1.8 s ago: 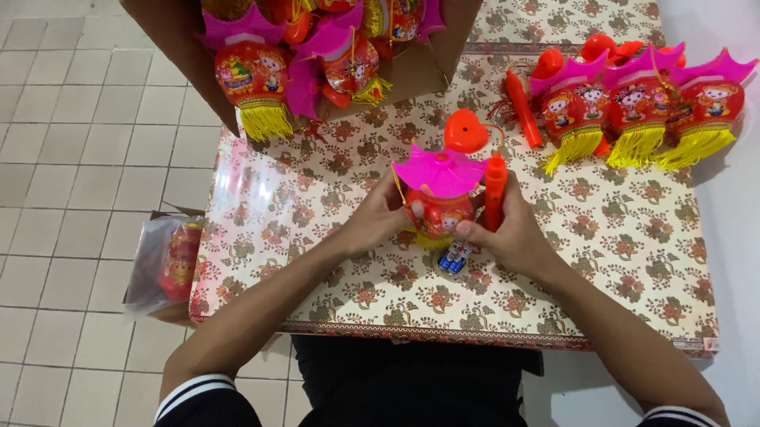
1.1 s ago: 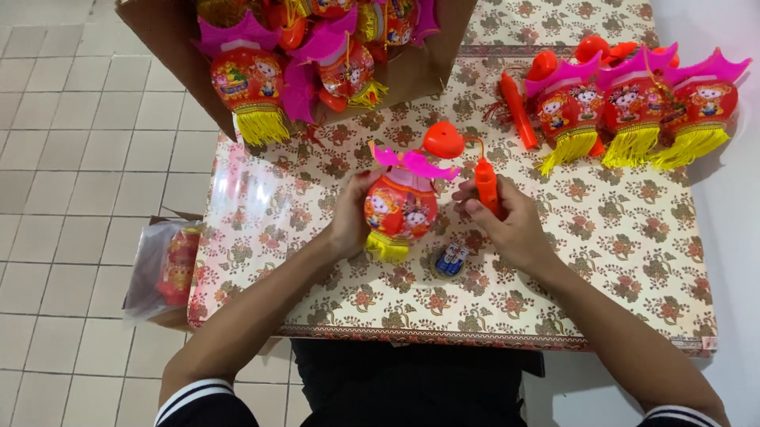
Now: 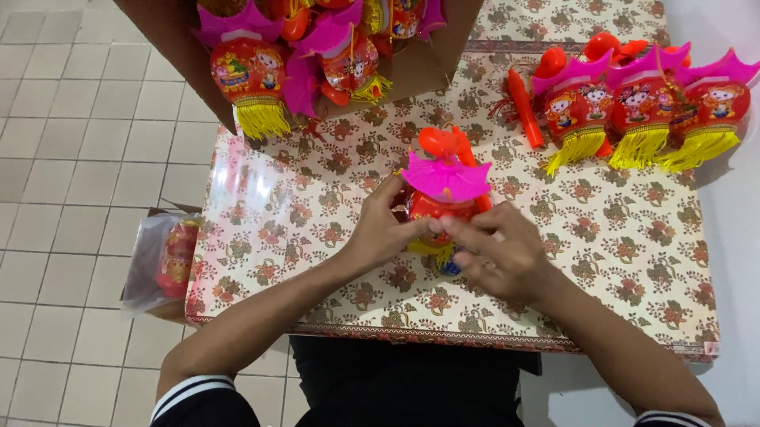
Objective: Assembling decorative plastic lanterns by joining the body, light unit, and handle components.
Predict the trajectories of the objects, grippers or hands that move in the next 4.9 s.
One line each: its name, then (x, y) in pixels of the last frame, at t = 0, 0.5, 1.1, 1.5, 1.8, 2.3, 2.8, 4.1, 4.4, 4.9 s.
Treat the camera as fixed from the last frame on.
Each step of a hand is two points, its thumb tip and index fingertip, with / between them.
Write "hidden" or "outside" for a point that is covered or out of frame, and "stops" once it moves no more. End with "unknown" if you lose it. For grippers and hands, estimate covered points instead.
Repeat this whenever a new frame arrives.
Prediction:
red plastic lantern with pink roof and orange handle: (442, 202) (451, 220) (441, 202) (438, 189) (445, 195) (442, 197) (430, 188) (453, 221) (450, 213) (435, 201)
left hand: (442, 227)/(422, 178) (459, 273)/(449, 211) (426, 204)/(423, 173) (432, 212)/(420, 166) (441, 225)/(433, 174) (435, 222)/(430, 177) (419, 211)/(417, 174) (432, 255)/(439, 201) (434, 246)/(439, 191) (419, 223)/(425, 181)
right hand: (461, 254)/(445, 224) (463, 226)/(471, 217) (507, 203)/(500, 211) (454, 286)/(454, 289) (488, 216)/(505, 206) (481, 214)/(482, 205) (454, 240)/(462, 240) (479, 214)/(474, 203) (482, 209)/(478, 201) (480, 209)/(473, 208)

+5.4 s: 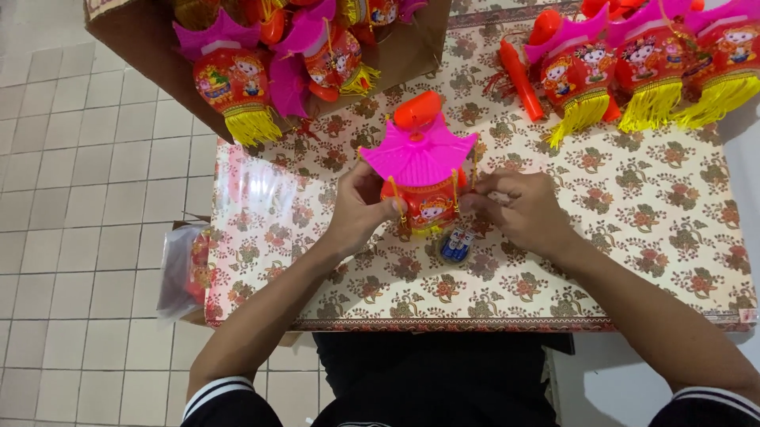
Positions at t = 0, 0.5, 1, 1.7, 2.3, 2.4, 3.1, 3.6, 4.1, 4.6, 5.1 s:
red plastic lantern with pink roof and orange handle: (423, 180) (415, 175) (442, 188) (469, 174) (483, 175) (483, 176) (473, 186) (489, 171) (457, 188) (448, 196) (408, 190)
left hand: (412, 208)/(410, 160) (399, 198)/(400, 154) (435, 235)/(421, 171) (404, 175)/(409, 174) (423, 200)/(425, 196) (421, 199)/(422, 196) (416, 199)/(413, 192) (428, 204)/(426, 200) (445, 236)/(387, 122) (429, 245)/(420, 168) (400, 252)/(392, 211)
right hand: (460, 198)/(469, 205) (456, 212)/(471, 220) (453, 239)/(465, 174) (474, 230)/(485, 181) (497, 227)/(507, 184) (495, 228)/(507, 183) (480, 228)/(492, 193) (489, 218)/(509, 176) (455, 230)/(481, 174) (453, 247)/(471, 177) (468, 192)/(468, 168)

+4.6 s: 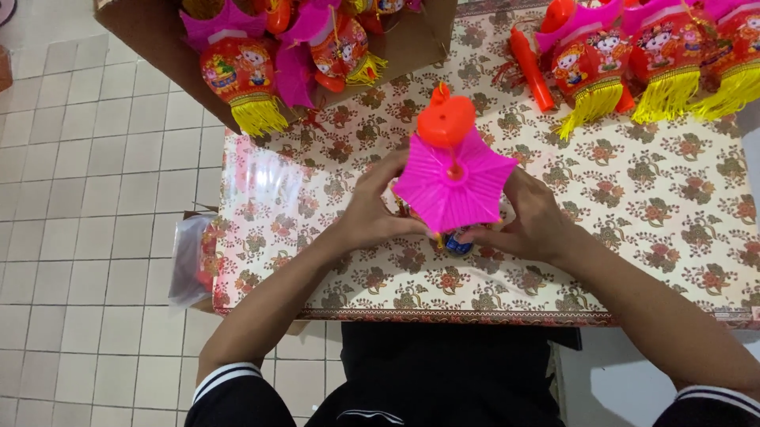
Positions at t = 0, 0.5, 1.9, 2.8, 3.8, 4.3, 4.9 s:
red plastic lantern with pink roof and orange handle: (452, 187) (412, 180) (403, 141) (425, 165) (416, 163) (451, 203) (427, 184)
left hand: (433, 237)/(425, 159) (403, 243)/(396, 201) (411, 203)/(393, 150) (424, 216)/(409, 161) (415, 221)/(404, 169) (440, 260)/(433, 216) (429, 243)/(410, 196)
right hand: (457, 238)/(477, 168) (473, 184)/(474, 159) (460, 210)/(463, 193) (461, 214)/(466, 232) (456, 225)/(466, 233) (467, 234)/(478, 215) (486, 212)/(491, 207)

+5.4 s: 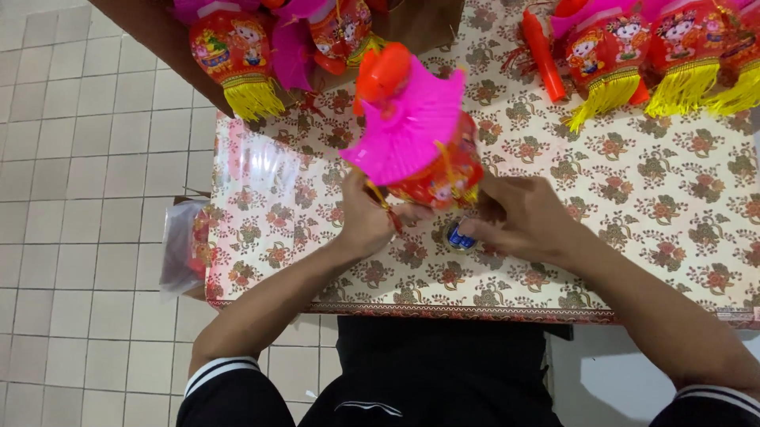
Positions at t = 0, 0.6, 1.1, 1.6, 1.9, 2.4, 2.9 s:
red plastic lantern with pink roof and orange handle: (422, 148) (412, 139) (429, 159) (430, 162) (456, 183) (400, 136) (426, 157)
left hand: (430, 220)/(412, 164) (429, 216)/(404, 164) (447, 220)/(417, 163) (433, 222)/(420, 165) (451, 248)/(443, 188) (406, 203)/(390, 140) (418, 230)/(419, 155)
right hand: (463, 225)/(477, 213) (455, 222)/(479, 230) (451, 230)/(480, 240) (448, 233)/(481, 216) (453, 238)/(477, 231) (454, 219)/(466, 200) (468, 228)/(484, 229)

